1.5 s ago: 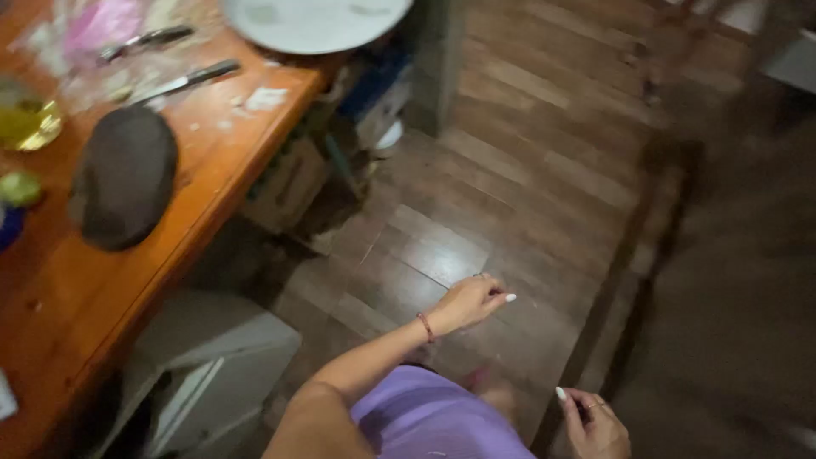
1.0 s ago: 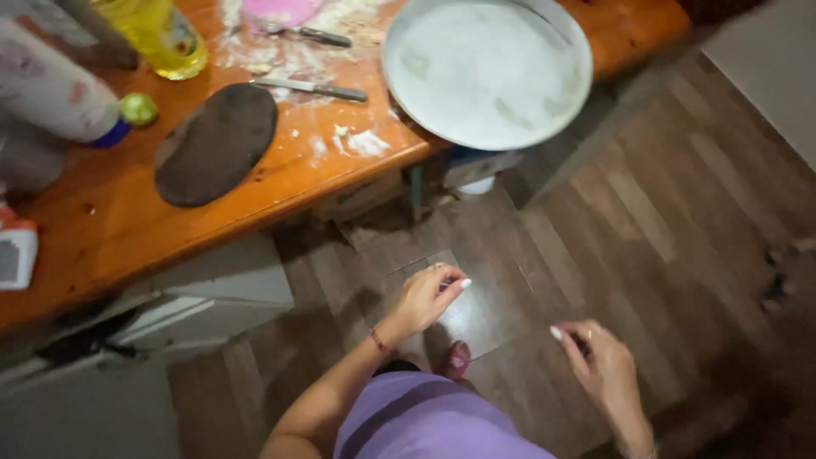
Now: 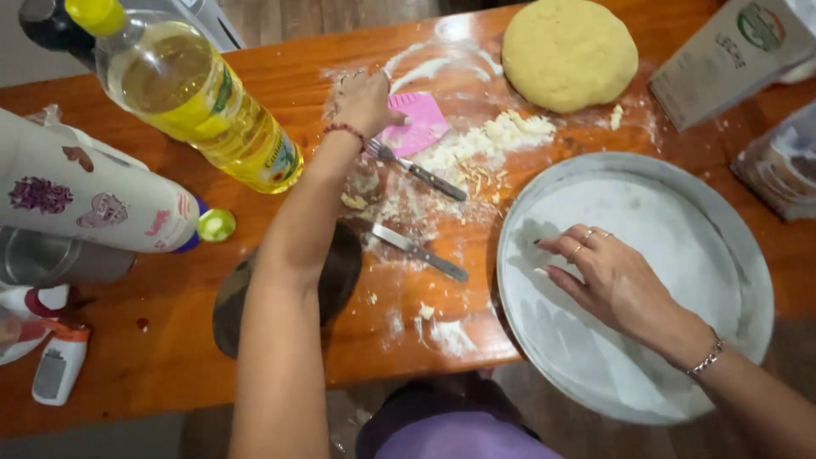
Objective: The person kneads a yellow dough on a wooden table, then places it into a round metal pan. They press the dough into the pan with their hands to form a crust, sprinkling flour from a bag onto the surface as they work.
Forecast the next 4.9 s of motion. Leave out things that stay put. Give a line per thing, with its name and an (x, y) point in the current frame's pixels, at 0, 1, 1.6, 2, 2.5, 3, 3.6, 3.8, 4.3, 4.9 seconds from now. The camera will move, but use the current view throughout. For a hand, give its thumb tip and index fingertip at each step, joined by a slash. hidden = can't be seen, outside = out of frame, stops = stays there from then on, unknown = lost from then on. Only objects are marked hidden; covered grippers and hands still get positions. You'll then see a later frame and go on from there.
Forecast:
pink plastic dough scraper: (411, 124) (414, 85) (382, 94) (351, 126) (370, 134) (360, 103) (344, 103) (354, 113) (352, 99) (360, 155)
dark-handled table knife: (421, 252) (421, 252) (421, 252) (385, 211) (438, 100) (428, 182) (458, 126) (447, 94) (432, 172) (441, 164)
left hand: (406, 124)/(386, 98) (404, 94)/(386, 85) (370, 101)/(356, 87) (317, 117)/(319, 126) (334, 119)/(342, 123) (318, 96)/(330, 110) (298, 91)/(307, 113) (316, 100)/(325, 115) (315, 91)/(322, 102) (355, 181)/(349, 177)
right hand: (547, 271)/(542, 247) (466, 114)/(463, 93) (421, 187)/(428, 175) (428, 233)/(418, 218) (485, 128)/(469, 105) (476, 189)/(453, 176) (498, 132)/(489, 116) (489, 106)/(485, 90) (477, 174)/(460, 163) (503, 178)/(484, 162)

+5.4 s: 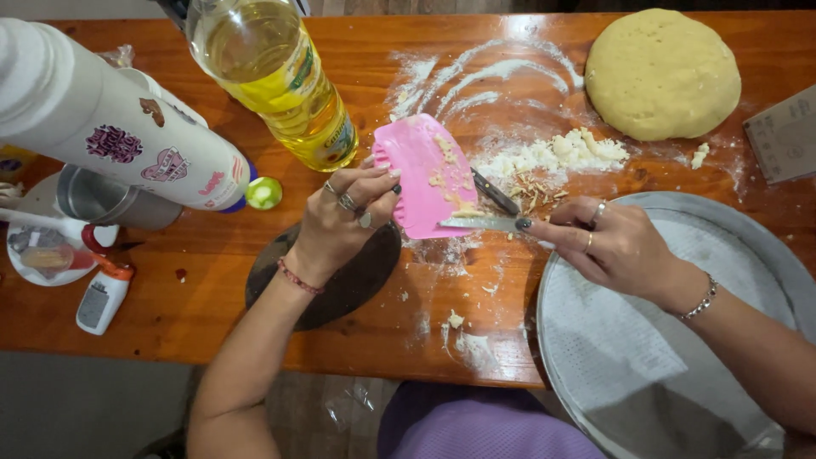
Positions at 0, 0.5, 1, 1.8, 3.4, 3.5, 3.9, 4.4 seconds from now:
pink plastic dough scraper: (426, 175) (443, 209) (412, 166) (482, 144) hidden (635, 30) (642, 33) (652, 37)
dark-handled table knife: (491, 223) (497, 164) (500, 226) (506, 220) stops
left hand: (392, 185)/(393, 197) (410, 216)/(408, 222) (400, 195)/(395, 202) (449, 150)/(445, 139) (600, 99)/(596, 56) (600, 97)/(592, 54) (599, 80)/(600, 49) (599, 74)/(599, 55)
right hand: (560, 237)/(532, 228) (546, 185)/(519, 171) (562, 247)/(537, 231) (530, 186)/(554, 127) unknown

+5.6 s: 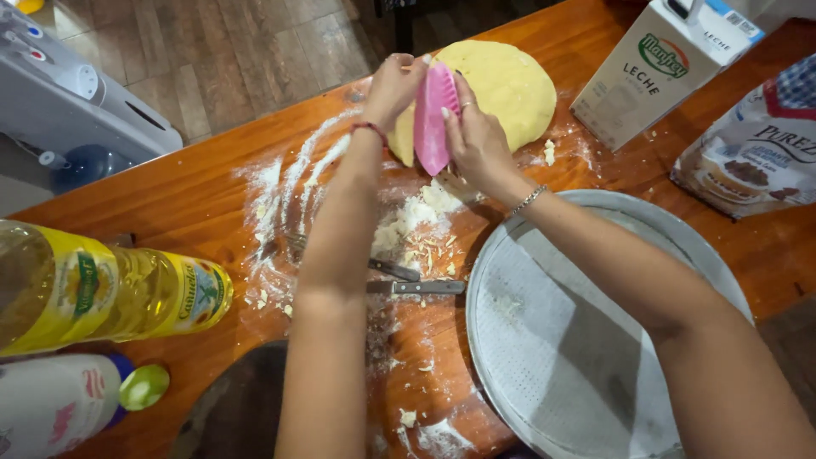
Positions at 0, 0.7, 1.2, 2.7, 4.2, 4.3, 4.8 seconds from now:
pink plastic dough scraper: (435, 117) (559, 125) (471, 102) (363, 100) (652, 191) (652, 191) (624, 181)
large yellow dough ball: (495, 96) (495, 96) (495, 96) (495, 96) (510, 97) (507, 95) (514, 98)
small yellow dough piece: hidden (406, 157) (406, 143) (355, 152) (348, 132) stops
left hand: (427, 55)/(413, 62) (442, 100)/(431, 55) (433, 89)/(431, 65) (331, 66)/(317, 67) (470, 19)/(443, 33) (458, 5)/(452, 46) (477, 40)/(459, 38)
right hand: (449, 108)/(455, 73) (577, 107)/(579, 55) (482, 99)/(475, 49) (373, 86)/(372, 48) (541, 92)/(536, 92) (549, 88)/(561, 90) (628, 204)/(648, 171)

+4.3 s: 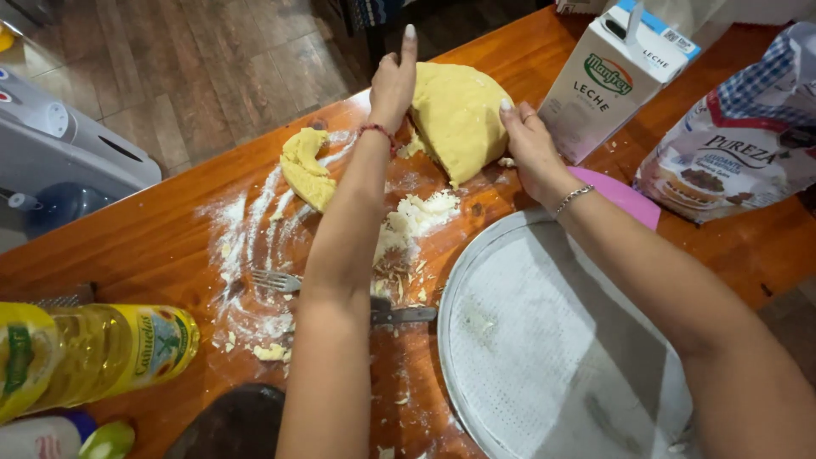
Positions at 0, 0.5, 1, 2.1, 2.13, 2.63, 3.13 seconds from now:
pink plastic dough scraper: (617, 198) (588, 190) (541, 183) (457, 130) (456, 124) (449, 73) (468, 131)
large yellow dough ball: (459, 117) (466, 120) (472, 114) (460, 89) (461, 87) (445, 56) (461, 67)
left hand: (411, 30)/(412, 68) (435, 61)/(419, 59) (490, 96)/(468, 66) (435, 65)/(429, 60) (435, 59)/(429, 60) (431, 46)/(428, 51) (452, 50)/(442, 33)
right hand: (507, 104)/(521, 104) (591, 213)/(609, 180) (577, 191)/(571, 177) (485, 116)/(473, 113) (483, 110)/(474, 107) (472, 57)/(472, 52) (485, 135)/(475, 128)

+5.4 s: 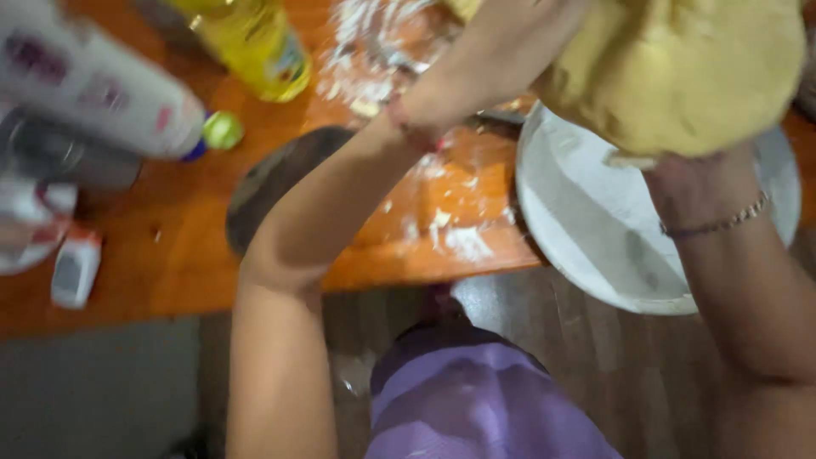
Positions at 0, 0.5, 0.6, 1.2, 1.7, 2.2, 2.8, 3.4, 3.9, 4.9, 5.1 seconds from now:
large yellow dough ball: (676, 66) (561, 204) (544, 208) (381, 174) (308, 257) (305, 235) (310, 237) (281, 221) (298, 203) (300, 226) (280, 188)
dark oval board: (287, 185) (302, 191) (298, 187) (134, 267) stops
left hand: outside/(553, 18) (379, 199)/(362, 148) (371, 195)/(362, 151) (241, 178)/(236, 127) (292, 222)/(305, 202) (297, 249)/(306, 222) (280, 214)/(286, 175) (277, 175)/(251, 134) (289, 171)/(279, 133) (298, 205)/(284, 168) (261, 150)/(244, 128)
right hand: (664, 73)/(625, 68) (557, 215)/(543, 210) (546, 221)/(534, 217) (399, 206)/(405, 200) (298, 195)/(293, 161) (306, 221)/(294, 186) (352, 242)/(354, 192) (249, 152)/(270, 164) (266, 145)/(286, 153) (286, 199)/(299, 185) (250, 138)/(263, 132)

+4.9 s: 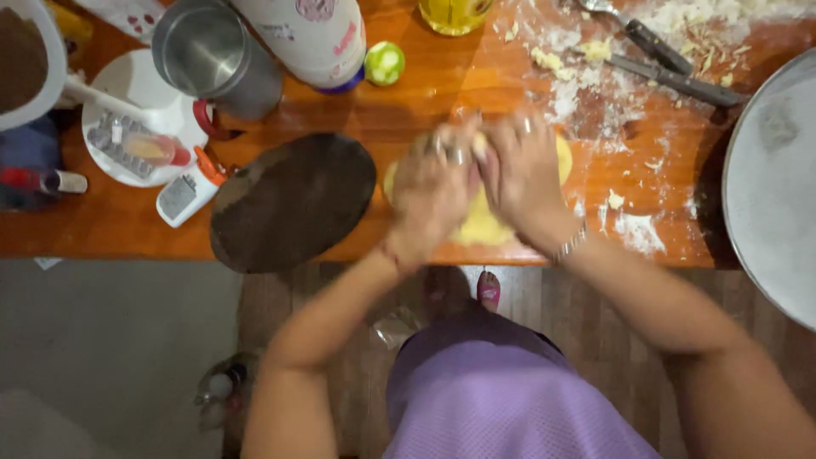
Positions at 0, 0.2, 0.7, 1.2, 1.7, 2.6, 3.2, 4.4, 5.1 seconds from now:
large yellow dough ball: (478, 185) (475, 139) (475, 168) (484, 158) (497, 163) (456, 175) (470, 166) (482, 184) (479, 175)
left hand: (475, 160)/(475, 116) (462, 92)/(461, 62) (475, 150)/(474, 107) (467, 109)/(450, 118) (501, 115)/(497, 85) (442, 143)/(444, 100) (451, 125)/(440, 81) (423, 163)/(400, 122) (413, 143)/(412, 94)
right hand: (479, 152)/(484, 138) (472, 75)/(471, 71) (488, 133)/(493, 136) (494, 49)/(481, 55) (588, 139)/(566, 94) (469, 138)/(456, 95) (498, 114)/(501, 76) (538, 107)/(529, 74) (421, 159)/(418, 89)

